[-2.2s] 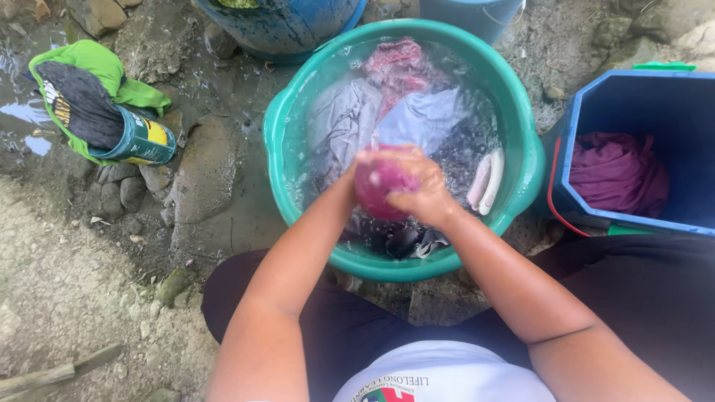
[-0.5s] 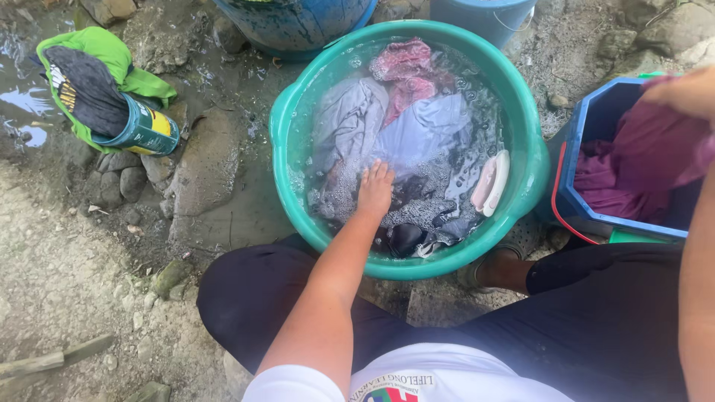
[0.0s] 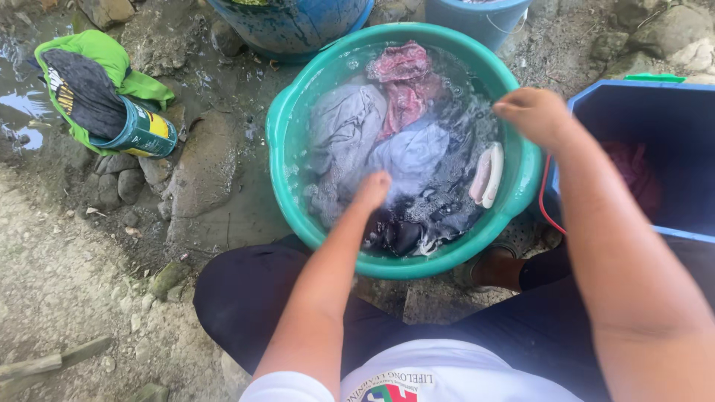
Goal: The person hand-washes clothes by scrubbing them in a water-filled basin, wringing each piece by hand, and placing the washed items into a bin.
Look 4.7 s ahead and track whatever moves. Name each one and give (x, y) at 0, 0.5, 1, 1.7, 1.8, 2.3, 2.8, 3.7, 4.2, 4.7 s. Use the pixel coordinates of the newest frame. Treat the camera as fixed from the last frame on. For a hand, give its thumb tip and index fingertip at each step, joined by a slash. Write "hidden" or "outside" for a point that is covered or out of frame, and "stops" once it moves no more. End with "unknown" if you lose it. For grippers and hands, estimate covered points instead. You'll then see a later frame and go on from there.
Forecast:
light blue garment: (408, 159) (386, 123) (392, 145) (393, 173) (389, 160) (398, 161) (406, 152) (397, 188) (392, 153) (401, 150)
left hand: (389, 179)/(389, 180) (345, 89)/(352, 86) (381, 153)/(376, 134) (388, 178)/(390, 179) (388, 145)/(391, 143) (381, 146)/(389, 146) (370, 148)/(368, 147) (392, 178)/(387, 180) (352, 133)/(379, 135) (366, 128)/(393, 136)
right hand: (502, 111)/(504, 108) (419, 145)/(415, 130) (426, 158)/(428, 136) (397, 200)/(409, 181) (398, 189)/(412, 161) (354, 181)/(368, 172) (431, 126)/(449, 126) (405, 168)/(410, 174) (364, 171)/(372, 140) (404, 130)/(411, 135)

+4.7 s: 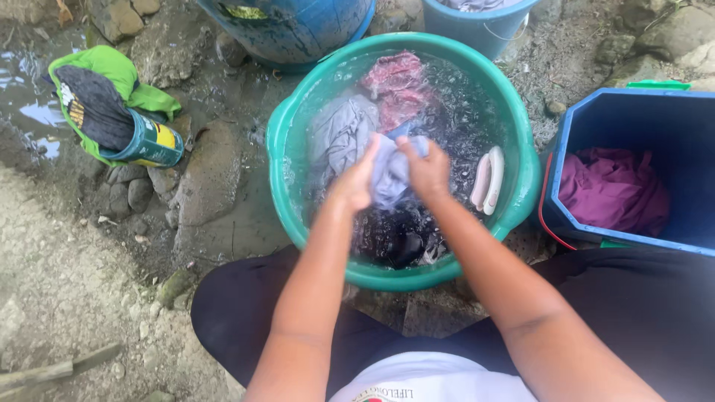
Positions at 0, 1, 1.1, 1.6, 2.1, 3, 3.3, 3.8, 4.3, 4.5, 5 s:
light blue garment: (391, 171) (358, 172) (355, 173) (360, 171) (357, 174) (365, 166) (366, 162) (362, 163) (373, 116) (345, 144) (384, 168)
bunch of detergent sachets: hidden outside outside outside outside outside outside (551, 377) outside hidden hidden
left hand: (362, 143)/(391, 150) (334, 172)/(344, 171) (329, 172)/(341, 172) (338, 180)/(344, 177) (337, 181)/(339, 175) (348, 179)/(349, 176) (347, 182)/(353, 176) (352, 193)/(355, 191) (347, 70)/(366, 71) (290, 115)/(309, 112) (384, 208)/(368, 197)
right hand: (400, 146)/(407, 150) (683, 238)/outside (675, 291)/(703, 283) (658, 266)/(665, 269) (674, 276)/(693, 266) (683, 276)/(713, 269) outside (540, 358)/(560, 346) (471, 156)/(479, 110) (413, 129)/(413, 115) (397, 223)/(398, 180)

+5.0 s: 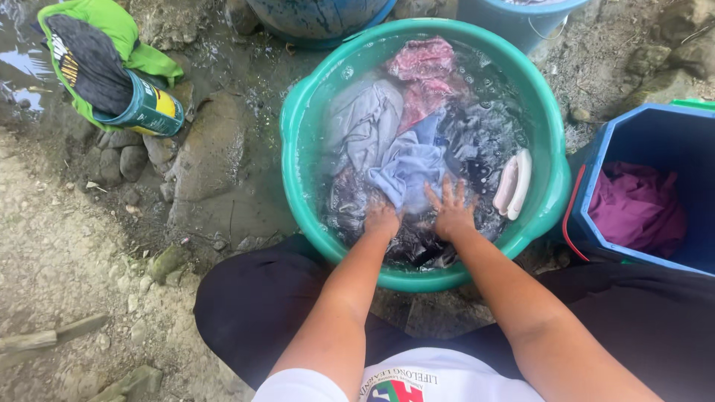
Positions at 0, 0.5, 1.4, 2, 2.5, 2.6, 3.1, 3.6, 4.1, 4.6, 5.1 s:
light blue garment: (409, 170) (382, 142) (405, 162) (396, 154) (411, 147) (415, 131) (407, 137) (411, 159) (385, 134) (439, 159) (417, 162)
left hand: (404, 210)/(387, 196) (327, 114)/(363, 114) (313, 129)/(367, 151) (398, 212)/(398, 209) (397, 134)/(408, 133) (367, 111)/(383, 99) (308, 127)/(337, 121) (399, 222)/(394, 210) (341, 128)/(370, 116) (417, 138)/(422, 141) (327, 130)/(389, 119)
right hand: (419, 228)/(424, 184) (417, 193)/(433, 159) (476, 126)/(481, 138) (431, 216)/(422, 190) (427, 196)/(444, 168) (431, 178)/(442, 163) (505, 95)/(512, 89) (434, 210)/(428, 179) (420, 170)/(424, 151) (414, 142)/(427, 144) (463, 106)/(469, 77)

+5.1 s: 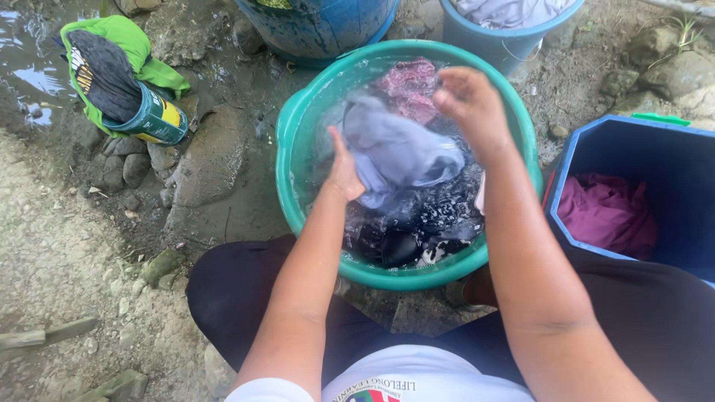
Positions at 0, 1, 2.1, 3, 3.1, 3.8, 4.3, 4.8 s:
light blue garment: (397, 153) (403, 167) (389, 165) (417, 162) (413, 159) (413, 167) (422, 162) (397, 166)
white scrub brush: (481, 193) (481, 193) (466, 183) (354, 167) (377, 152) (395, 144) (351, 167) (489, 137)
left hand: (312, 121)/(372, 115) (397, 155)/(410, 150) (366, 177)/(359, 163) (348, 172)/(358, 171) (345, 173)/(355, 173) (353, 177)/(362, 177) (352, 177)/(363, 179) (393, 181)/(390, 168)
right hand: (434, 98)/(441, 74) (375, 158)/(382, 156) (460, 182)/(476, 155) (380, 185)/(389, 175) (382, 185)/(389, 173) (397, 171)/(410, 171) (369, 188)/(378, 173) (430, 173)/(434, 140)

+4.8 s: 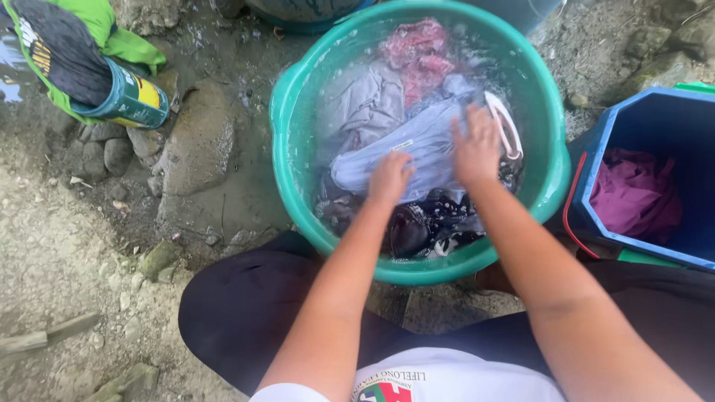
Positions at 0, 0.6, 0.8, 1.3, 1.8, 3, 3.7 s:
light blue garment: (408, 151) (431, 174) (454, 177) (427, 162) (424, 162) (469, 234) (426, 289)
left hand: (403, 167)/(400, 154) (419, 155)/(413, 157) (465, 119)/(465, 121) (395, 154)/(400, 139) (403, 119)/(373, 92) (404, 151)/(428, 137) (445, 214)/(463, 195)
right hand: (444, 158)/(451, 121) (414, 173)/(440, 137) (398, 188)/(458, 136) (444, 138)/(425, 128) (459, 150)/(416, 139) (492, 156)/(490, 158) (395, 299)/(389, 303)

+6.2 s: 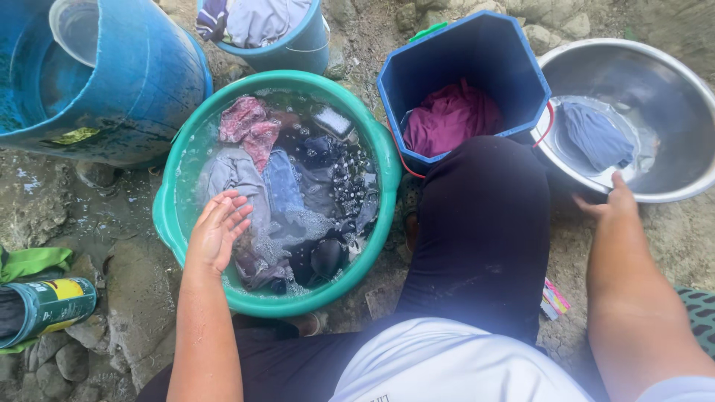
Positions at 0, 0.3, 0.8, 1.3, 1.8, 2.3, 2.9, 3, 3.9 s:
steel basin: (626, 121) (619, 88) (558, 125) hidden hidden hidden hidden hidden hidden
navy polka-dot garment: (352, 184) (352, 184) (352, 184) (356, 190) (242, 194) (266, 198) (287, 183) (284, 184) (299, 198)
left hand: (227, 200)/(234, 193) (234, 204)/(241, 198) (329, 215)/(320, 199) (356, 222)/(353, 213) (217, 198)/(221, 183) (291, 192)/(302, 189) (232, 206)/(228, 200) (228, 213)/(226, 209) (319, 221)/(318, 224)
right hand: (633, 140)/(638, 138) (582, 137)/(578, 144) unknown

